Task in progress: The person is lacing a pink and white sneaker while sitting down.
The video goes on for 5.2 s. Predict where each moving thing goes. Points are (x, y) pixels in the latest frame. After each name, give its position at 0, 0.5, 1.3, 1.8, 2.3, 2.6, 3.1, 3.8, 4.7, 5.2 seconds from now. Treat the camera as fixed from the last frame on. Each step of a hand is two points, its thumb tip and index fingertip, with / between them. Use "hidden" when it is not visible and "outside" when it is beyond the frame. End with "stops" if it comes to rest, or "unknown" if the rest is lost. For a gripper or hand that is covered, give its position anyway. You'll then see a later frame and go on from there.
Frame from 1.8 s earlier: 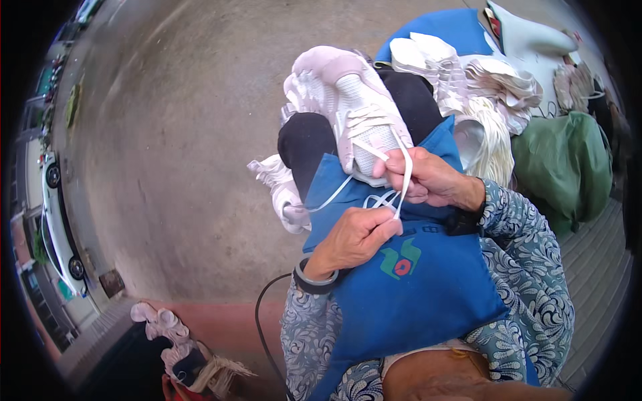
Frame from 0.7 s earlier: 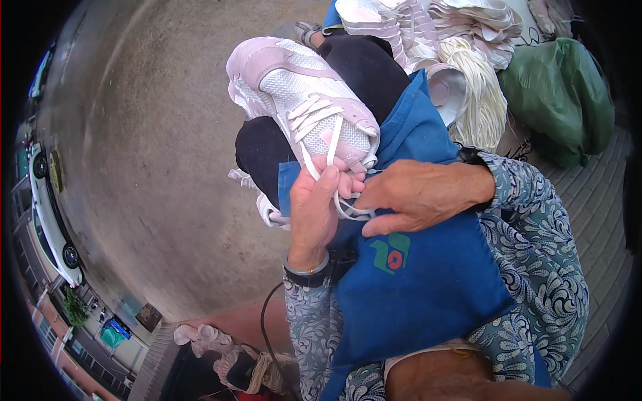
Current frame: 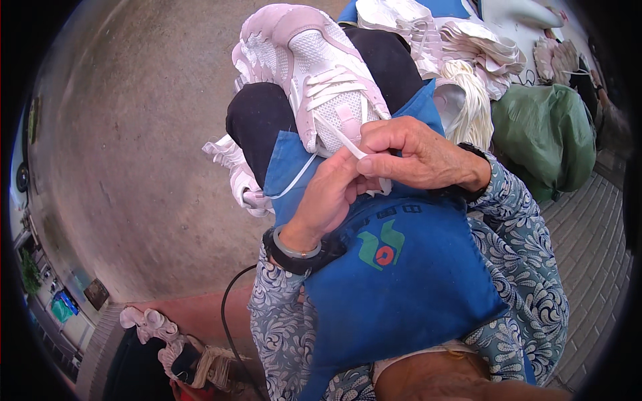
pink and white sneaker upper: (326, 76) (327, 77) (325, 74) (322, 83) (333, 88) (325, 79) (326, 81) (324, 78) (317, 64) (323, 67)
white shoelace: (333, 104) (335, 102) (336, 99) (329, 94) (340, 101) (333, 89) (334, 90) (330, 87) (327, 88) (332, 84)
left hand: (350, 147)/(378, 141) (335, 139)/(377, 134) (355, 150)/(375, 163) (133, 236)/(143, 240) (127, 281)/(124, 253) (295, 155)/(302, 138) (306, 140)/(311, 131) (324, 124)/(320, 118) (332, 125)/(331, 117) (332, 122)/(329, 115)
right hand: (364, 166)/(371, 172) (369, 213)/(378, 197) (387, 155)/(373, 137) (558, 36)/(549, 41) (538, 21)/(522, 11) (384, 110)/(373, 95) (380, 114)/(377, 104) (375, 113)/(377, 104) (365, 123)/(358, 110) (371, 120)/(370, 109)

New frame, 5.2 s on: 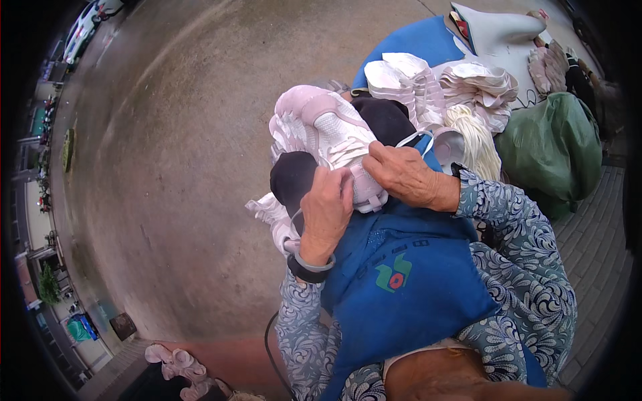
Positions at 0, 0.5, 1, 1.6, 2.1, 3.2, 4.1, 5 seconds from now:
pink and white sneaker upper: (339, 138) (337, 138) (336, 134) (335, 137) (340, 153) (343, 148) stops
white shoelace: (347, 150) (346, 151) (346, 149) (354, 168) (347, 180) (343, 168) stops
left hand: (351, 180)/(348, 175) (352, 179)/(348, 177) (353, 177)/(347, 173) (322, 204)/(315, 202) (335, 194)/(350, 203) (322, 196)/(326, 205) (331, 194)/(332, 188) (309, 221)/(311, 210)
right hand: (380, 176)/(378, 167) (380, 173)/(378, 168) (377, 169)/(377, 166) (351, 205)/(333, 195) (323, 365)/(306, 366) (469, 241)/(465, 246) (373, 168)/(370, 162) (376, 168)/(366, 158)

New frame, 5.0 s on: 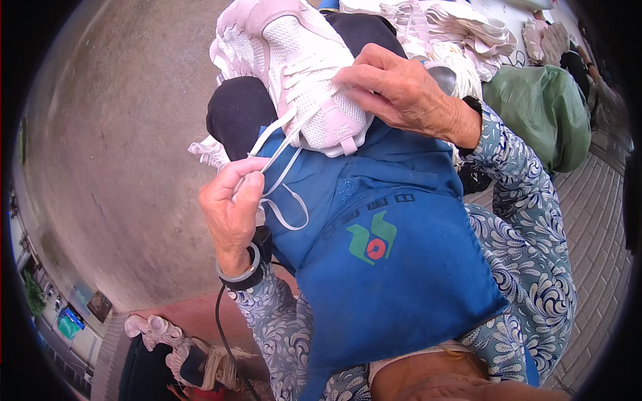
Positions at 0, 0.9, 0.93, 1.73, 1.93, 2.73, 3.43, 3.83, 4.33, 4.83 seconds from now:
pink and white sneaker upper: (303, 68) (308, 72) (307, 71) (309, 56) (307, 49) (328, 64) (354, 95) (313, 57) (309, 53) (310, 51)
white shoelace: (303, 100) (312, 90) (311, 89) (292, 129) (281, 114) (325, 92) (305, 99) (307, 103) (303, 96) (302, 92)
left hand: (258, 171)/(260, 156) (295, 125)/(300, 123) (292, 130)/(299, 128) (303, 148)/(290, 142) (286, 147)/(282, 145) (149, 199)/(167, 192) (170, 136)/(198, 135) (184, 145)/(205, 126) (323, 168)/(334, 164) (326, 157)/(341, 135)
right hand: (354, 97)/(340, 83) (356, 107)/(348, 99) (358, 109)/(347, 100) (298, 124)/(293, 112) (308, 110)/(298, 105) unknown

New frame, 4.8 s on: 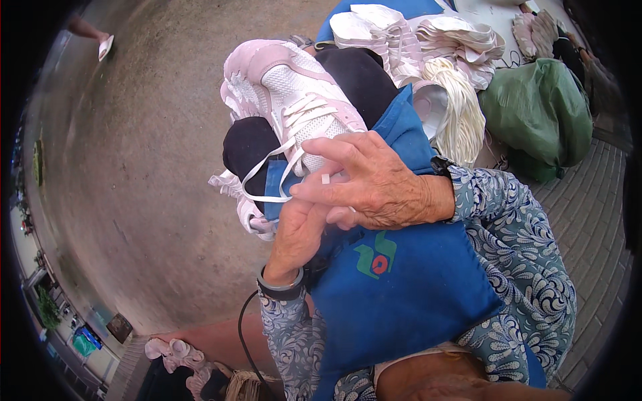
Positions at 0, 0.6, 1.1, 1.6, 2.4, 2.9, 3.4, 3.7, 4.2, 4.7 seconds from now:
pink and white sneaker upper: (301, 100) (296, 108) (296, 108) (293, 111) (297, 109) (300, 109) (302, 109) (298, 107) (278, 97) (268, 96)
white shoelace: (299, 135) (302, 129) (299, 128) (299, 129) (299, 126) (301, 124) (305, 122) (303, 120) (286, 120) (286, 109)
left hand: (323, 188)/(337, 167) (302, 164)/(301, 172) (307, 158)/(296, 158) (308, 158)/(301, 164) (312, 147)/(306, 145) (312, 148)/(306, 146) (314, 146)/(307, 143) (305, 151)/(298, 146) (309, 141)/(299, 136) (307, 136)/(285, 126)
right hand: (334, 216)/(305, 194) (343, 144)/(334, 133) (337, 144)/(337, 135) (335, 145)/(338, 139) (337, 142)/(328, 131) (338, 142)/(334, 132) (341, 141)/(342, 134) (339, 143)/(334, 134) (332, 122)/(332, 117) (326, 116)/(321, 107)

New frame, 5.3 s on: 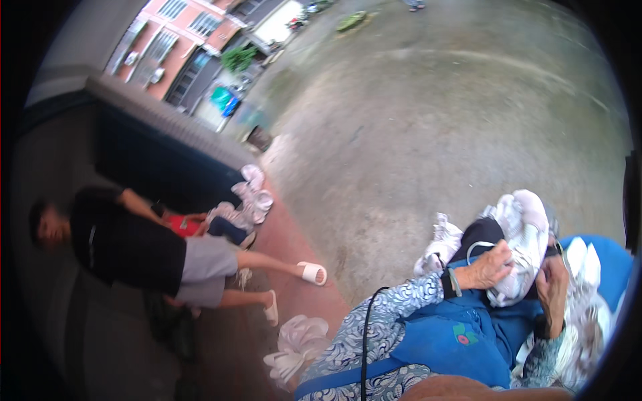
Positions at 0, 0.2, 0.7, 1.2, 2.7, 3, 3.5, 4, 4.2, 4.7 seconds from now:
left hand: (508, 272)/(510, 262) (506, 274)/(510, 266) (489, 233)/(493, 235) (457, 211)/(462, 212) (515, 268)/(509, 260) (514, 271)/(509, 262) (493, 276)/(495, 265) (493, 259)/(493, 255) (496, 259)/(494, 256) (499, 256)/(492, 252)
right hand: (545, 271)/(546, 269) (533, 270)/(533, 266) (574, 260)/(572, 260) unknown

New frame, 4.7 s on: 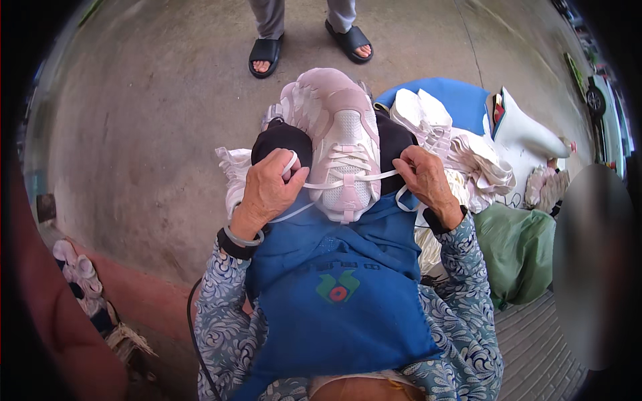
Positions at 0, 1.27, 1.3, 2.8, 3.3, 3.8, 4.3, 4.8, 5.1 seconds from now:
right hand: (399, 164)/(405, 163) (396, 159)/(407, 160) (397, 158)/(408, 160) outside outside (438, 352)/(488, 349) (456, 318)/(565, 292) (491, 338)/(596, 300) unknown

